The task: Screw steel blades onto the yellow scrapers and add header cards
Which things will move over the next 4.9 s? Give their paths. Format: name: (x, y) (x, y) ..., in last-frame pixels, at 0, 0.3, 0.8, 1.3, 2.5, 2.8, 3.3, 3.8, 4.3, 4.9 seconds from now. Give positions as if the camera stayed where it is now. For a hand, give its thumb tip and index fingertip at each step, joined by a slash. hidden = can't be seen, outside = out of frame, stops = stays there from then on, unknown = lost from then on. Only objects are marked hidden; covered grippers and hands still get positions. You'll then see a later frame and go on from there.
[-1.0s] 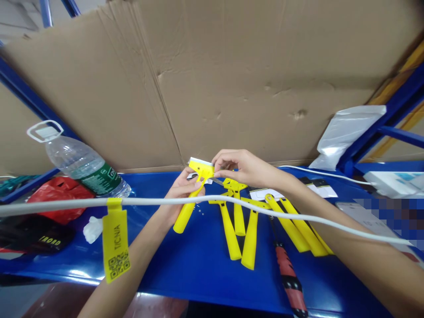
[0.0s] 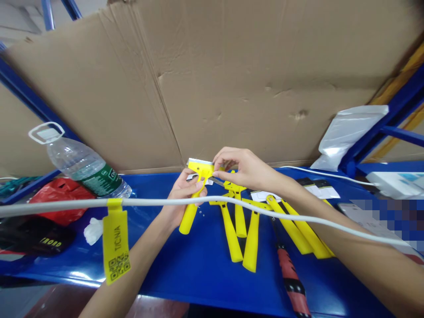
yellow scraper with steel blade: (196, 191) (196, 191) (197, 187) (178, 182) (188, 189) (196, 197) (198, 201) (198, 201) (199, 204) (190, 192)
red and black screwdriver: (288, 270) (288, 270) (288, 270) (288, 270) (288, 270) (288, 270) (288, 270) (288, 270) (288, 270) (293, 281)
small silver screw: hidden hidden hidden hidden (211, 163) (205, 173) hidden hidden hidden hidden
left hand: (206, 184)/(196, 172) (206, 184)/(195, 172) (204, 183)/(193, 172) (183, 174)/(174, 167) (195, 183)/(187, 172) (205, 188)/(199, 179) (210, 194)/(203, 184) (211, 196)/(202, 186) (213, 201)/(207, 188) (195, 190)/(188, 175)
right hand: (214, 173)/(217, 174) (214, 172)/(217, 173) (210, 177)/(217, 164) (206, 206)/(205, 206) (216, 160)/(216, 164) (208, 170)/(209, 174) (206, 179)/(208, 182) (206, 181)/(209, 182) (207, 189)/(212, 176) (296, 284)/(282, 289)

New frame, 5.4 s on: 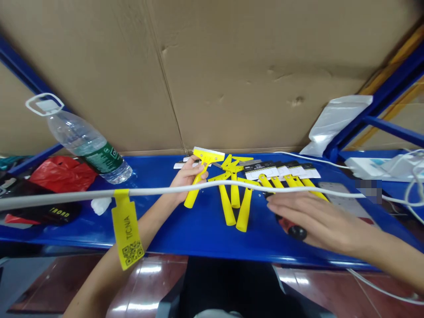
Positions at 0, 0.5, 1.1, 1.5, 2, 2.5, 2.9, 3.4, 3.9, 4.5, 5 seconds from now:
yellow scraper with steel blade: (200, 175) (206, 182) (208, 181) (208, 180) (210, 183) (209, 183) (211, 183) (207, 182) stops
red and black screwdriver: (286, 223) (266, 148) (280, 155) (283, 155) (286, 156) (291, 154) (290, 152) (259, 153) (260, 159) stops
left hand: (207, 168)/(201, 158) (217, 170)/(208, 166) (218, 171)/(211, 166) (218, 172)/(209, 166) (221, 174)/(214, 169) (219, 174)/(214, 169) (222, 175)/(214, 170) (219, 171)/(209, 167) (219, 173)/(211, 168) (218, 172)/(210, 169) (216, 171)/(207, 168)
right hand: (288, 218)/(264, 211) (260, 148)/(280, 141) (276, 160)/(281, 137) (279, 158)/(286, 134) (280, 159)/(287, 136) (286, 156)/(298, 137) (284, 151)/(308, 147) (253, 161)/(276, 153) (254, 163)/(275, 156) (254, 169)/(268, 149) (252, 166)/(269, 148)

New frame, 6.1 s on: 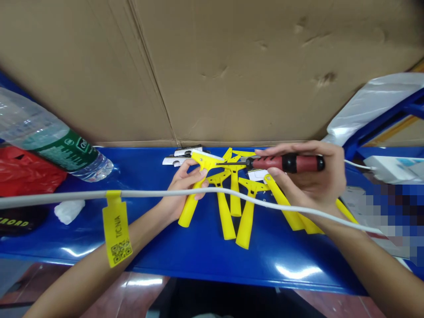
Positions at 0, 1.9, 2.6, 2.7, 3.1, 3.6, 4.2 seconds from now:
red and black screwdriver: (273, 163) (242, 120) (247, 121) (247, 123) (244, 126) (242, 123) (239, 125)
right hand: (263, 175)/(295, 150) (217, 138)/(231, 111) (228, 143)/(242, 105) (226, 142)/(243, 109) (226, 145)/(237, 119) (229, 145)/(235, 111) (233, 147)/(235, 114)

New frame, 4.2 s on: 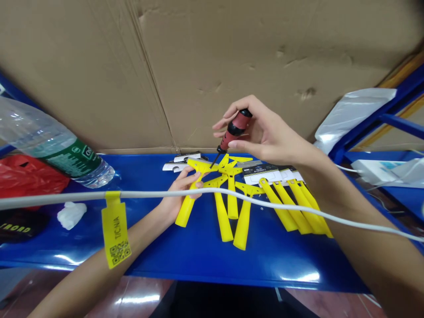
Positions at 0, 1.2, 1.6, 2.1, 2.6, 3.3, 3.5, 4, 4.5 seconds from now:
red and black screwdriver: (231, 134) (244, 120) (242, 117) (233, 126) (233, 128) (225, 138) (228, 137) stops
right hand: (227, 153)/(228, 125) (228, 133)/(247, 107) (230, 122)/(254, 101) (219, 136)/(233, 112) (218, 141)/(233, 116) (217, 152)/(217, 125) (214, 150)/(226, 128) (219, 152)/(221, 122) (218, 152)/(220, 119)

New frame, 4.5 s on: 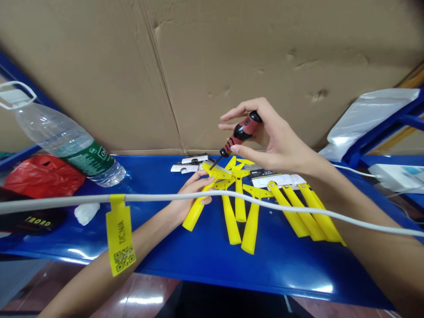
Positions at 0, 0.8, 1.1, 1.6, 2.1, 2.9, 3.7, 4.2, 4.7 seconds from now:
right hand: (228, 153)/(230, 121) (231, 155)/(229, 129) (231, 156)/(229, 127) (227, 154)/(234, 128) (223, 154)/(232, 125) (222, 158)/(232, 118) (226, 158)/(226, 126) (217, 156)/(231, 125) (219, 146)/(238, 122)

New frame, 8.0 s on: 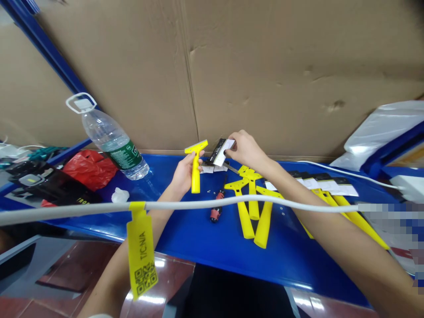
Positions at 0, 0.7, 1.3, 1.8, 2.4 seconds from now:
yellow scraper with steel blade: (196, 163) (209, 122) (232, 96) (230, 98) (256, 136)
black and white header card: (222, 152) (262, 106) (256, 130) (252, 130) (254, 116)
left hand: (198, 152)/(201, 150) (209, 110)/(207, 108) (237, 83)/(227, 74) (232, 86)/(222, 76) (253, 108)/(244, 115)
right hand: (227, 151)/(228, 148) (258, 123)/(255, 125) (250, 134)/(247, 137) (250, 133)/(247, 134) (255, 119)/(257, 118)

